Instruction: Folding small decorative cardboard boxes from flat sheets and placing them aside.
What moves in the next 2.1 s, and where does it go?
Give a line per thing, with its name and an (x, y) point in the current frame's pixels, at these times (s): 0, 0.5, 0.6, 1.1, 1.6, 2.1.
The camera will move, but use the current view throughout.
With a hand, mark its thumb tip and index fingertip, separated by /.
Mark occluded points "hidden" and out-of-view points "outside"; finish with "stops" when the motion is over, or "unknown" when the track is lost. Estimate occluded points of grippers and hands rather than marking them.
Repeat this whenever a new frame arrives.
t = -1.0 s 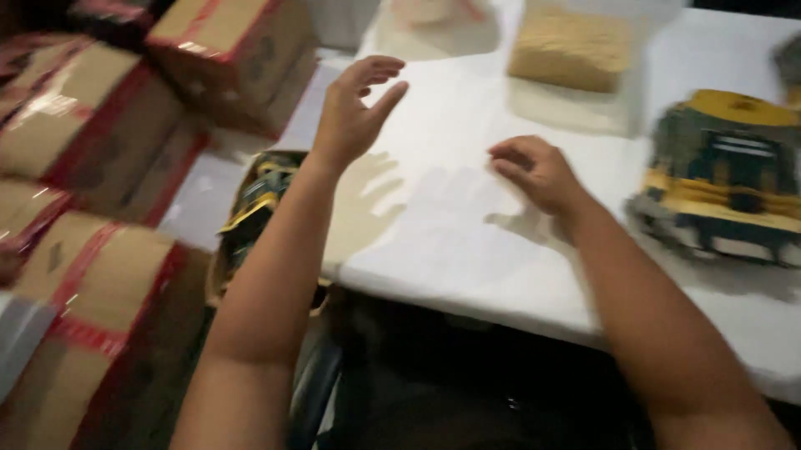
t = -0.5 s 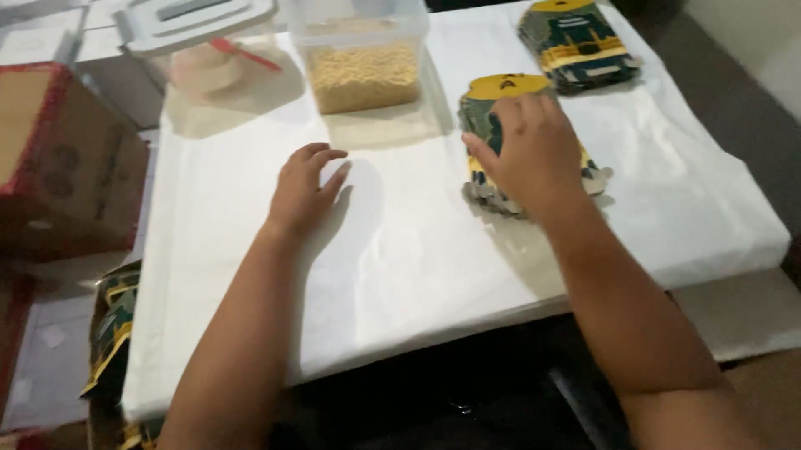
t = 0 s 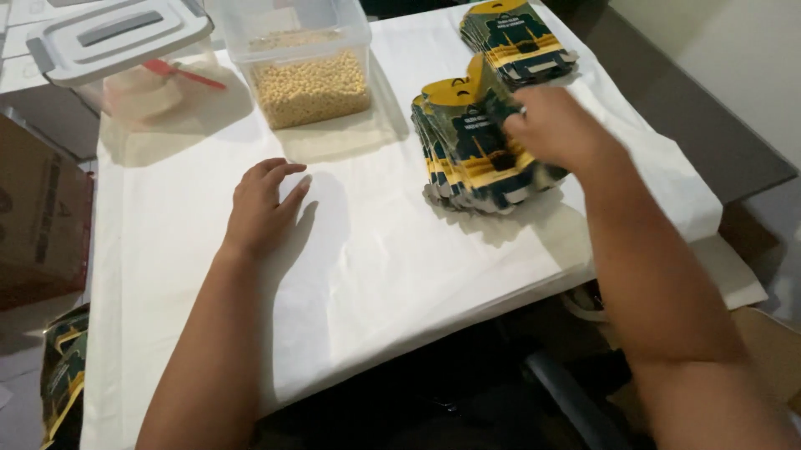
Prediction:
green and yellow decorative cardboard box: (516, 121) (273, 125) (270, 160) (289, 108) (267, 132) (287, 141)
left hand: (309, 183)/(308, 169) (195, 154)/(261, 141) (189, 152)/(258, 140) (252, 154)/(248, 142) (315, 189)/(228, 108) (326, 188)/(208, 115)
right hand: (502, 126)/(518, 124) (325, 125)/(298, 87) (294, 153)/(280, 146) (357, 107)/(363, 64) (302, 197)/(289, 124) (314, 150)/(306, 110)

